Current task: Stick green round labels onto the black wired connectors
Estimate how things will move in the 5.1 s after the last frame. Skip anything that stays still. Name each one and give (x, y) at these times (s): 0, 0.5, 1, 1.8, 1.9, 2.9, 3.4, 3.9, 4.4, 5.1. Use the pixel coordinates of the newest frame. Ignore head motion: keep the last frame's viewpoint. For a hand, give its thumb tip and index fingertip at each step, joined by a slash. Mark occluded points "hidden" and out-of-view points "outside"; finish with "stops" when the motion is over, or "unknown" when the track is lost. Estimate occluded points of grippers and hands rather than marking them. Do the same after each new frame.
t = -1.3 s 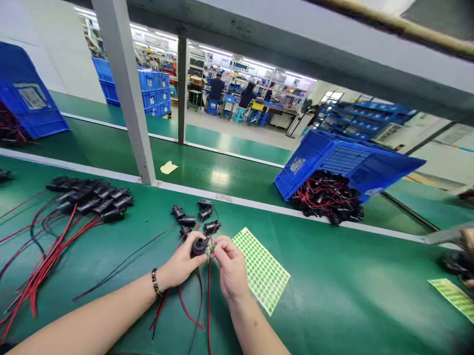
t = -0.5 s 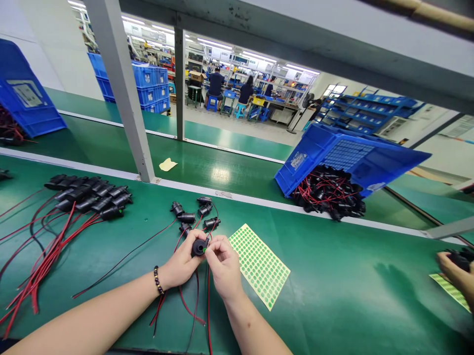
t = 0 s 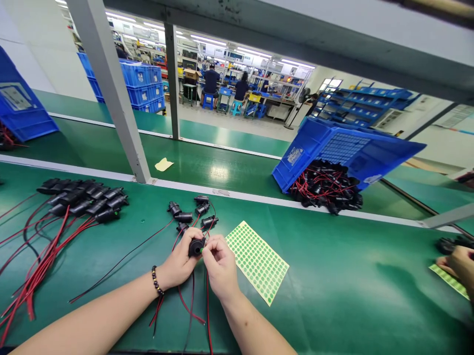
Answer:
green round label sheet: (257, 260) (257, 260) (257, 260) (257, 260) (257, 260) (257, 260) (247, 267) (247, 273) (261, 277) (241, 272)
black wired connector: (196, 248) (195, 247) (194, 248) (151, 213) (142, 212) (129, 208) stops
black wired connector: (174, 209) (174, 209) (174, 209) (174, 209) (174, 209) (165, 197) (179, 225) (180, 238) (219, 244) (216, 247)
left hand: (197, 251)/(202, 241) (197, 250)/(202, 240) (200, 251)/(202, 241) (152, 220)/(152, 212) (142, 217)/(142, 211) (174, 200)/(170, 196) (190, 231)/(192, 220) (193, 246)/(197, 234) (227, 252)/(234, 242) (228, 257)/(235, 240)
right hand: (206, 248)/(206, 254) (204, 248)/(208, 249) (202, 250)/(207, 249) (210, 238)/(209, 243) (209, 239)/(208, 245) (247, 226)/(246, 219) (232, 243)/(244, 227) (238, 240)/(243, 231) (265, 232)/(261, 224) (237, 234)/(231, 232)

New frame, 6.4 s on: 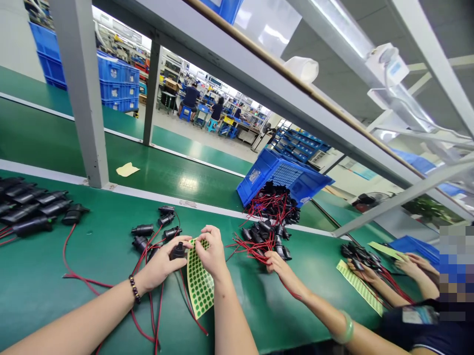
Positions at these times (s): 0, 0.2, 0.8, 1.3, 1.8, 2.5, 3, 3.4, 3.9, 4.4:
green round label sheet: (199, 278) (201, 274) (210, 270) stops
black wired connector: (178, 252) (171, 240) (175, 245) (177, 247) (177, 248) (179, 253) (178, 250) (180, 247) (57, 198) (58, 206)
left hand: (186, 259)/(193, 248) (182, 244)/(184, 235) (185, 251)/(185, 238) (183, 252)/(187, 240) (181, 253)/(188, 240) (180, 258)/(193, 249) (178, 258)/(191, 248) (173, 258)/(184, 242) (61, 204)/(65, 192) (114, 209)/(116, 192)
right hand: (200, 242)/(198, 244) (203, 240)/(201, 242) (189, 246)/(191, 250) (186, 248)/(186, 252) (187, 249)/(187, 253) (185, 258)/(193, 249) (184, 256)/(191, 249) (182, 251)/(189, 249) (186, 241)/(190, 247) (207, 231)/(208, 234)

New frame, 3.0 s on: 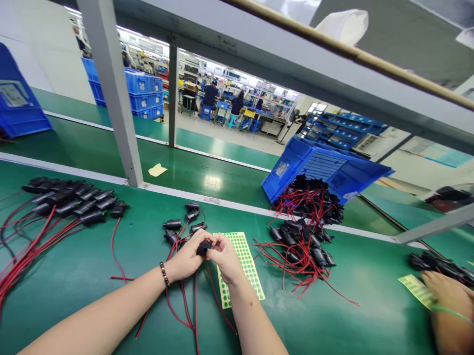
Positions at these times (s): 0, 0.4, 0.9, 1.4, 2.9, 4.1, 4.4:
green round label sheet: (239, 269) (239, 269) (239, 269) (239, 269) (230, 273) (227, 276) (229, 271)
black wired connector: (204, 248) (206, 244) (108, 198) (109, 204) stops
left hand: (204, 255)/(216, 246) (200, 255)/(209, 239) (110, 202)/(112, 193) (148, 207)/(148, 192) (224, 235)/(223, 240) (200, 199)/(196, 193) (210, 202)/(203, 202)
right hand: (210, 254)/(216, 247) (207, 248)/(214, 247) (211, 239)/(215, 245) (231, 229)/(233, 233) (230, 235)/(227, 231) (235, 234)/(231, 237) (231, 237)/(228, 240)

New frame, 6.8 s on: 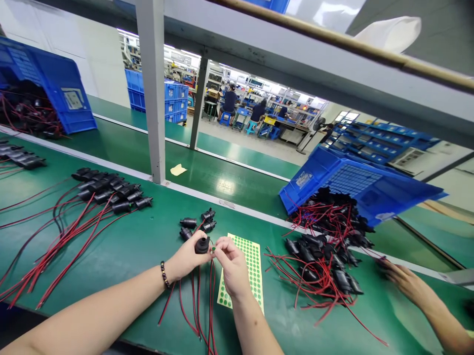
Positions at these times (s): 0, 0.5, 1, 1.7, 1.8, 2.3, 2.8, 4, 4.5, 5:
black wired connector: (201, 246) (204, 252) (204, 254) (204, 256) (204, 257) (204, 259) (188, 227) (148, 237) stops
left hand: (214, 255)/(209, 245) (213, 258)/(210, 250) (209, 260)/(210, 253) (209, 263)/(211, 255) (207, 264)/(211, 256) (209, 264)/(212, 258) (190, 236)/(191, 226) (236, 246)/(236, 235) (236, 247)/(238, 238) (240, 237)/(240, 240)
right hand: (217, 248)/(216, 252) (213, 253)/(213, 256) (214, 256)/(213, 260) (210, 262)/(217, 256) (210, 263)/(219, 258) (213, 261)/(220, 256) (225, 241)/(228, 245) (258, 237)/(254, 235) (251, 245)/(247, 241) (253, 240)/(249, 235)

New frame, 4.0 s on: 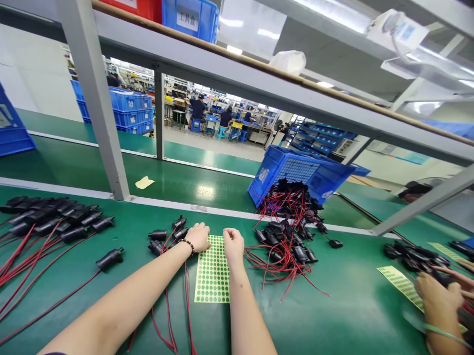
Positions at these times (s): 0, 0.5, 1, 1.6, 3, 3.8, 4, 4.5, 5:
black wired connector: (179, 223) (179, 223) (179, 223) (179, 223) (180, 222) (180, 248) stops
left hand: (209, 246)/(208, 235) (209, 246)/(210, 238) (211, 236)/(211, 239) (208, 236)/(215, 235) (184, 222)/(178, 223) (186, 255)/(183, 242) (186, 254)/(184, 242) (184, 255)/(186, 245) (181, 258)/(186, 246)
right hand: (226, 232)/(223, 231) (223, 241)/(219, 238) (222, 235)/(218, 232) (219, 234)/(217, 234) (223, 231)/(221, 235) (192, 246)/(193, 252) (189, 247)/(189, 252) stops

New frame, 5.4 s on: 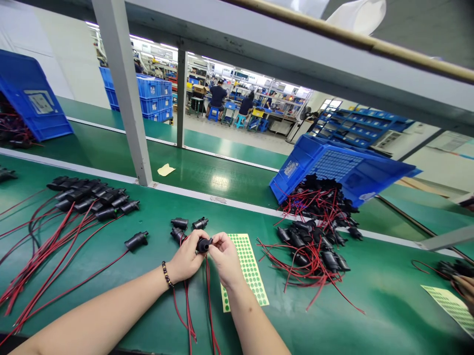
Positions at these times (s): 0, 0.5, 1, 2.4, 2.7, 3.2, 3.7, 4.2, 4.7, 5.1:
black wired connector: (203, 245) (205, 247) (176, 224) (126, 216) stops
black wired connector: (200, 224) (200, 224) (200, 224) (200, 224) (200, 224) (200, 224) (200, 224) (202, 225) (201, 234) (203, 238)
left hand: (203, 252)/(208, 241) (201, 254)/(210, 246) (174, 230)/(177, 217) (236, 244)/(232, 235) (231, 238)/(233, 233) (236, 232)/(241, 232) (235, 229)/(233, 219) (205, 228)/(201, 225) (204, 233)/(208, 231) (210, 245)/(210, 232)
right hand: (210, 248)/(215, 243) (209, 253)/(216, 244) (216, 237)/(218, 237) (252, 228)/(252, 228) (243, 232)/(241, 230) (241, 231)/(237, 228) (242, 232)/(239, 232) (242, 229)/(240, 233) (233, 232)/(233, 235) (216, 241)/(216, 244)

